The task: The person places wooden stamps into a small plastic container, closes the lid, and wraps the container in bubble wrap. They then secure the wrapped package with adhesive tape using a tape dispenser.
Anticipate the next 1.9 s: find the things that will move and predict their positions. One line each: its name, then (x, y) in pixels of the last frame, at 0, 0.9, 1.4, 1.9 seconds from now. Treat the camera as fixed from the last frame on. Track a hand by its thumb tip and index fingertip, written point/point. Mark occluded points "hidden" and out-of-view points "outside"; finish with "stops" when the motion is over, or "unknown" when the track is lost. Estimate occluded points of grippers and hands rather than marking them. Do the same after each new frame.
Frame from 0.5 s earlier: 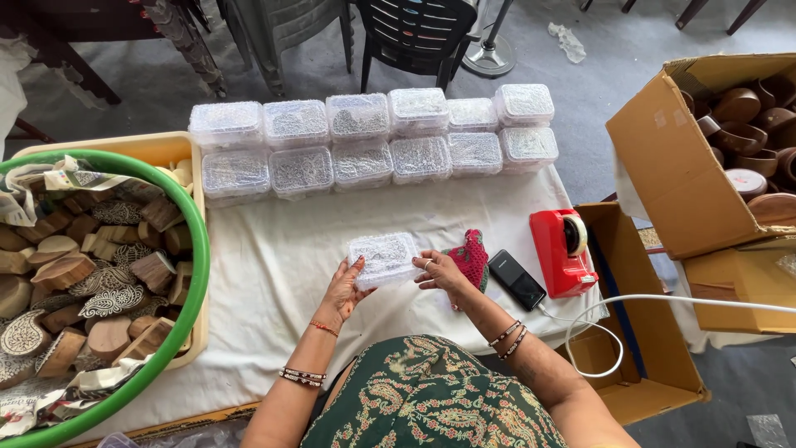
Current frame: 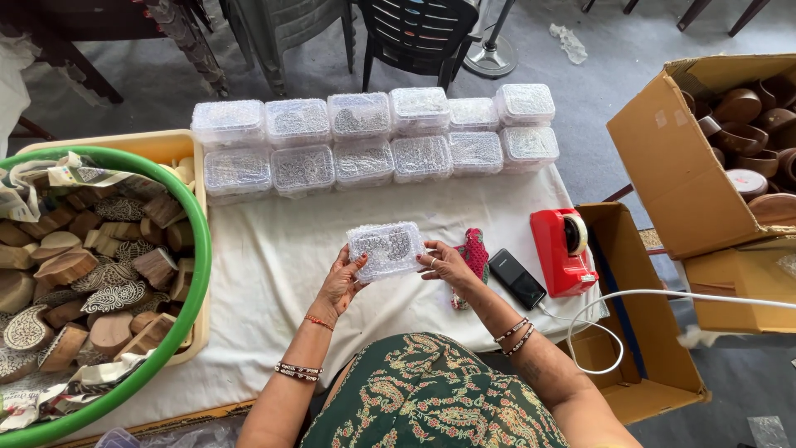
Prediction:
bubble-wrapped clear plastic container: (386, 251) (413, 228) (479, 162) (480, 149)
left hand: (364, 257)/(360, 241) (360, 259)/(360, 251) (342, 280)/(343, 274) (343, 282)/(344, 277)
right hand: (419, 256)/(419, 246) (445, 234)/(445, 223) (505, 175)/(504, 169) (509, 148)/(510, 144)

